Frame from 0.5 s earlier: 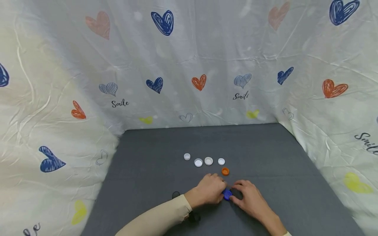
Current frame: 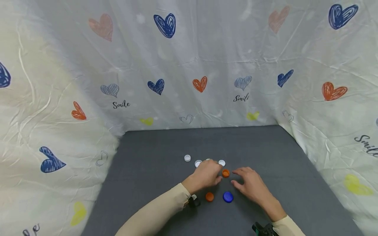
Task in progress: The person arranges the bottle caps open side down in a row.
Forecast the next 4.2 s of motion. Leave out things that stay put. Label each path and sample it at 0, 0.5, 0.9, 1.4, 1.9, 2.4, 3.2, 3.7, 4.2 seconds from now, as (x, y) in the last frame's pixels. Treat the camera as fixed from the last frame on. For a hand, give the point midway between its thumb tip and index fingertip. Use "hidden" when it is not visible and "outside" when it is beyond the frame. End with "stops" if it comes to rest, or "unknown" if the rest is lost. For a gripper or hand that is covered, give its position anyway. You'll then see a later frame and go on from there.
orange bottle cap: (226, 173) (226, 173) (226, 173) (226, 173) (226, 173) (223, 170) (213, 170) (207, 172) (207, 171)
left hand: (219, 176) (220, 173) (220, 174) (221, 174) (221, 174) (219, 172) (211, 171) (205, 173) (204, 172)
right hand: (230, 178) (228, 174) (227, 173) (227, 174) (226, 174) (225, 172) (213, 172) (207, 174) (207, 172)

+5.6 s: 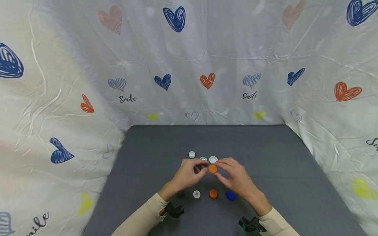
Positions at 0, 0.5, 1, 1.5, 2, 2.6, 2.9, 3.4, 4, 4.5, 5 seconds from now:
orange bottle cap: (213, 169) (202, 167) (182, 166) (171, 174) (169, 179) stops
left hand: (208, 168) (200, 169) (181, 168) (169, 175) (167, 180) (166, 178) (169, 170) (180, 156) (187, 154) stops
right hand: (212, 171) (202, 169) (183, 168) (172, 175) (170, 181) (172, 178) (177, 169) (189, 155) (193, 154) stops

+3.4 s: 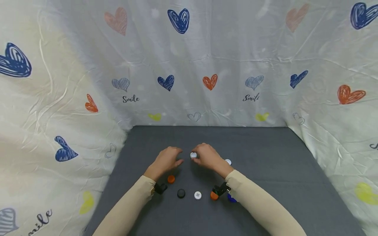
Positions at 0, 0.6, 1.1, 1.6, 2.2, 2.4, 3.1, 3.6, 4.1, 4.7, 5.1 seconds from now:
small white bottle cap: (193, 155) (193, 155) (194, 155) (193, 155) (197, 153) (198, 154) (202, 161) (202, 166) (205, 163) stops
left hand: (182, 157) (189, 154) (189, 156) (189, 157) (194, 153) (196, 154) (199, 162) (199, 167) (201, 163) stops
right hand: (191, 156) (195, 155) (195, 158) (194, 157) (197, 153) (199, 155) (202, 163) (202, 168) (204, 165) (205, 164) (207, 164)

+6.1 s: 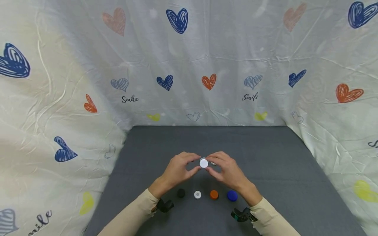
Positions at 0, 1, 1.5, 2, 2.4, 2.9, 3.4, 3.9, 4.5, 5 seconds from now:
small white bottle cap: (204, 163) (186, 170) (184, 177) stops
left hand: (200, 164) (184, 172) (181, 179) (180, 181) (181, 172) (193, 158) (198, 156) (200, 159) (199, 163) (200, 161)
right hand: (204, 166) (187, 172) (183, 179) (183, 180) (190, 171) (202, 159) (208, 158) (208, 160) (206, 164) (206, 161)

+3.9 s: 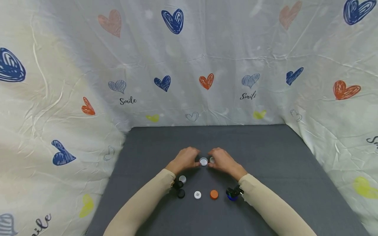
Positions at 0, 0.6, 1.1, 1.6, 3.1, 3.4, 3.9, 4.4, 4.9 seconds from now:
left hand: (199, 159) (198, 164) (200, 161) (201, 158) (199, 165) (200, 167) (199, 164) (199, 167) (199, 167)
right hand: (207, 160) (205, 164) (205, 161) (205, 159) (204, 167) (204, 168) (207, 166) (203, 168) (206, 169)

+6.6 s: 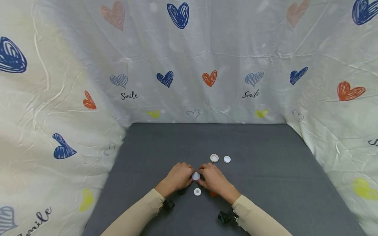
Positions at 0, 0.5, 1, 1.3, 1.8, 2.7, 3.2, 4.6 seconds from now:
off-white bottle cap: (214, 158) (214, 158) (214, 158) (214, 158) (214, 158) (217, 157) (216, 155) (212, 165)
left hand: (192, 177) (196, 166) (205, 158) (209, 156) (210, 158) (210, 160) (210, 156) (208, 165)
right hand: (196, 177) (206, 163) (218, 155) (220, 156) (218, 159) (217, 159) (216, 156) (211, 166)

